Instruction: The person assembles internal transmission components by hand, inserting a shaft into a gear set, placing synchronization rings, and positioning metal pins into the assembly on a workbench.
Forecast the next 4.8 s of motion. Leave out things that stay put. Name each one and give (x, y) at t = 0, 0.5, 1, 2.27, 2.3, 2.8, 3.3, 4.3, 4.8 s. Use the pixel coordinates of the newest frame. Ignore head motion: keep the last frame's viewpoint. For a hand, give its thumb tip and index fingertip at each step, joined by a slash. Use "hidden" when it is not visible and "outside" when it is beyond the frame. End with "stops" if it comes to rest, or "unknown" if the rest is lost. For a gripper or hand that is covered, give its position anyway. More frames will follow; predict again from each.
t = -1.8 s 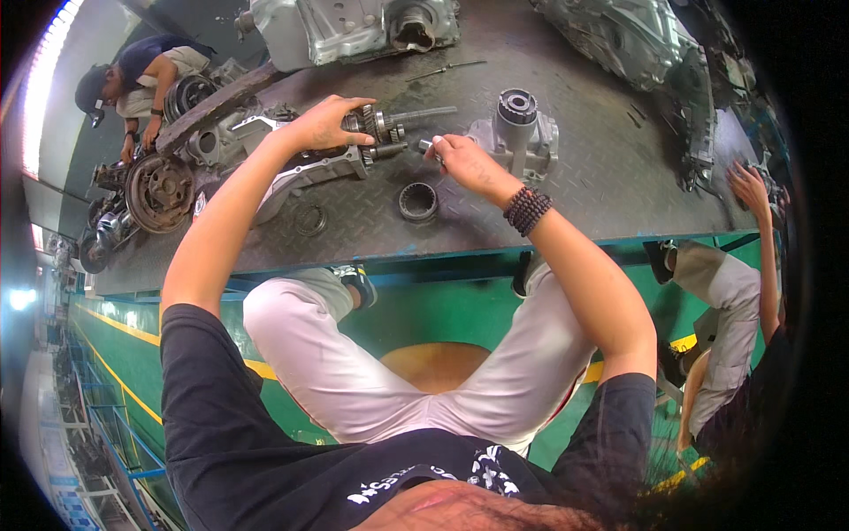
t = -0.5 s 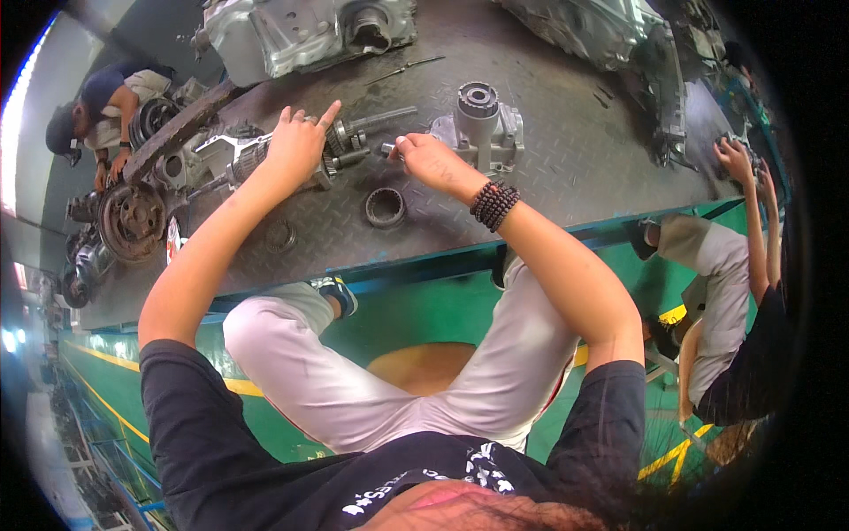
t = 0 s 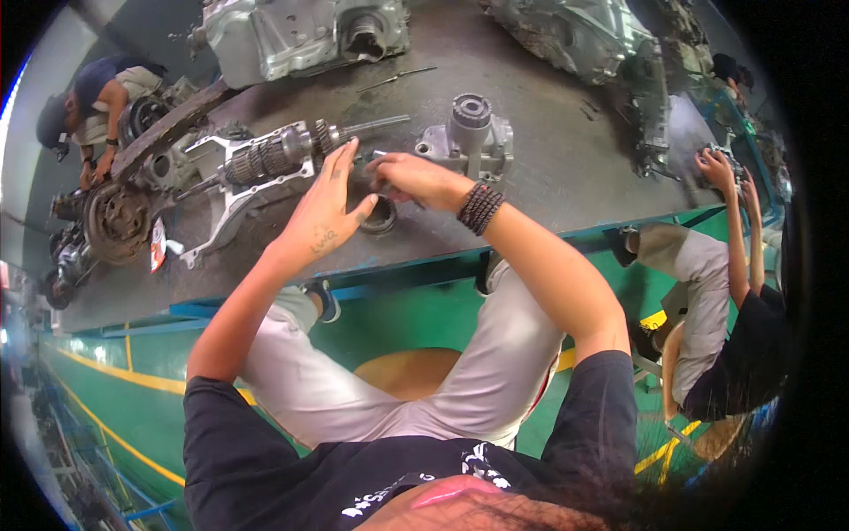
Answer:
long metal bolt: (384, 178) (381, 190) (379, 203) (387, 206) (388, 203) (379, 207) stops
left hand: (370, 194)/(355, 135) (382, 204)/(384, 180) (381, 217)/(379, 193) (384, 236)/(383, 190) (384, 236)/(382, 191) (280, 164)/(273, 128) (271, 168)/(263, 131) (251, 174)/(241, 133) (249, 175)/(240, 132)
right hand: (373, 167)/(366, 168) (375, 195)/(379, 172) (420, 170)/(399, 151) (386, 194)/(369, 176) (385, 193)/(368, 176) (385, 190)/(374, 181) (388, 190)/(377, 182) (384, 192)/(373, 186) (381, 194)/(372, 184)

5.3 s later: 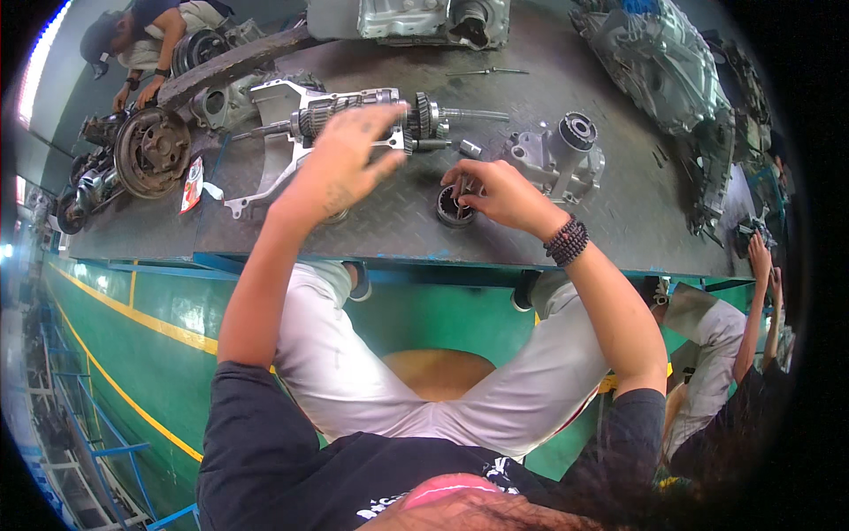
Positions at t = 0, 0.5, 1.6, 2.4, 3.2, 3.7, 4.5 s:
long metal bolt: (459, 190) (462, 188) (458, 189) (463, 151) (450, 151) (445, 173) (443, 173)
left hand: (396, 153)/(400, 103) (425, 190)/(439, 174) (439, 198)/(445, 170) (452, 160)/(445, 156) (443, 161)/(448, 142) (459, 171)/(453, 144) (454, 172)/(440, 154)
right hand: (464, 195)/(452, 179) (464, 200)/(454, 172) (463, 175)/(448, 152) (483, 145)/(479, 135) (473, 153)/(471, 142) (468, 149)/(477, 168) (466, 156)/(462, 154)

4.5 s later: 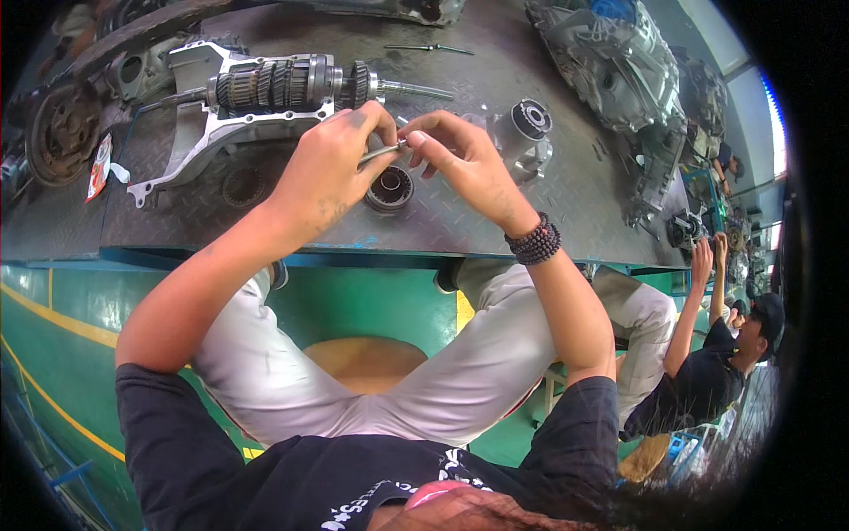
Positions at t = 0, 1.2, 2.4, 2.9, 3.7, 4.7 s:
long metal bolt: (382, 151) (393, 130) (396, 147) (401, 164) (393, 171) (401, 173)
left hand: (394, 151)/(381, 130) (382, 140)/(382, 110) (376, 175)/(373, 157) (383, 201)/(385, 171) (387, 214)/(387, 154) (383, 201)/(406, 137)
right hand: (411, 134)/(403, 132) (415, 132)/(410, 107) (421, 128)/(419, 115) (410, 149)/(401, 134) (406, 156)/(399, 143) (427, 156)/(419, 150)

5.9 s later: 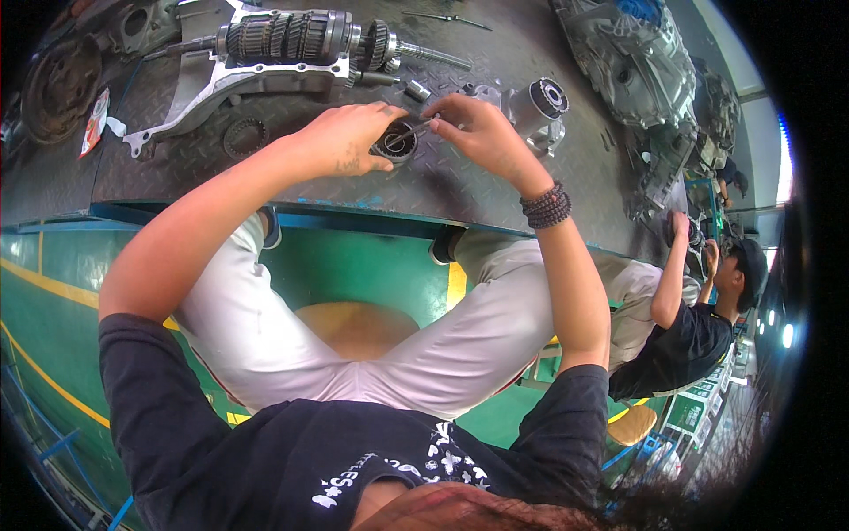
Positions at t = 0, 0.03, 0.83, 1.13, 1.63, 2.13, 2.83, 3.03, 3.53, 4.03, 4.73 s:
left hand: (385, 164)/(402, 107) (384, 163)/(401, 107) (385, 167)/(407, 107) (388, 166)/(407, 109) (395, 141)/(414, 112) (396, 147)/(404, 105) (392, 143)/(397, 116) (391, 145)/(396, 120) (391, 143)/(393, 123) (391, 142)/(394, 124) (393, 141)/(407, 105)
right hand: (436, 120)/(430, 111) (434, 120)/(428, 110) (437, 121)/(432, 116) (430, 116)/(422, 107) (435, 115)/(430, 102) (429, 116)/(427, 102) (421, 119)/(427, 109) (420, 119)/(427, 110) (418, 119)/(424, 108) (420, 122)/(422, 107) (421, 135)/(418, 120)

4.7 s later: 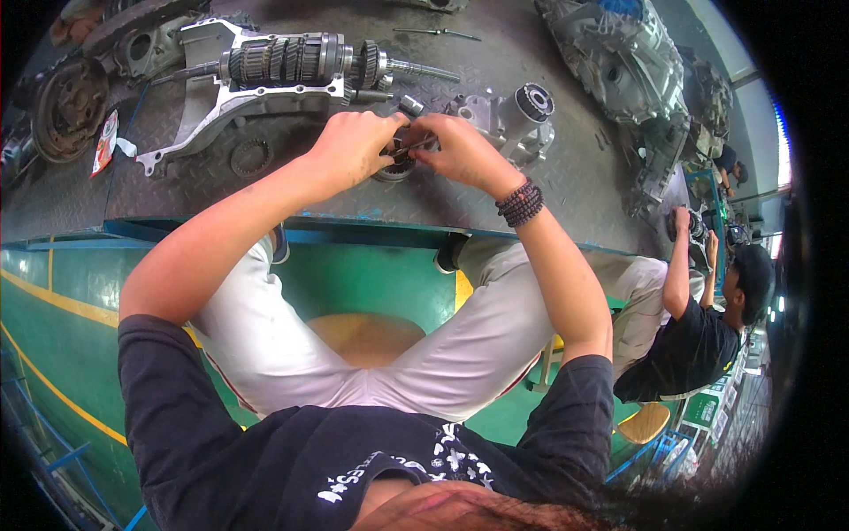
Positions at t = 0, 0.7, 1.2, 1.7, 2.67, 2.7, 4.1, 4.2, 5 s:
long metal bolt: (409, 146) (419, 130) (442, 104) (436, 113) (466, 111) (467, 110) (406, 110) (404, 117) (395, 122)
left hand: (390, 156)/(402, 121) (404, 150)/(397, 130) (419, 137)/(408, 124) (427, 137)/(420, 136) (430, 129)/(425, 140) (429, 128)/(424, 141) (406, 113)/(402, 104) (405, 117)/(397, 109) (399, 133)/(385, 123)
right hand: (417, 149)/(413, 135) (437, 122)/(427, 107) (439, 112)/(432, 84) (435, 121)/(427, 122) (440, 124)/(433, 113) (439, 122)/(433, 112) (430, 118)/(420, 114) (428, 125)/(420, 120) (414, 137)/(407, 143)

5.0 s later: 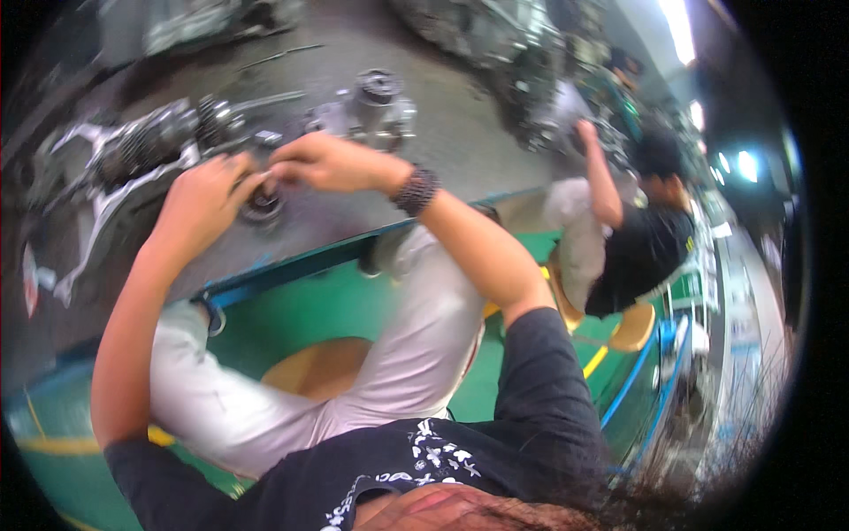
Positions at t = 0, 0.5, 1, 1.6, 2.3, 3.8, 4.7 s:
long metal bolt: (253, 163) (250, 168) (240, 183) (236, 205) (261, 179) (225, 177) (252, 154)
left hand: (259, 173)/(246, 168) (242, 156)/(239, 185) (240, 185)/(235, 174) (224, 196)/(218, 221) (251, 181)/(245, 172) (245, 198)/(250, 155) (222, 174)/(223, 160)
right hand: (274, 171)/(273, 178) (269, 172)/(262, 158) (254, 179)/(265, 194) (247, 218)/(260, 201) (265, 194)/(269, 183) (240, 185)/(225, 180) (259, 156)/(257, 142)

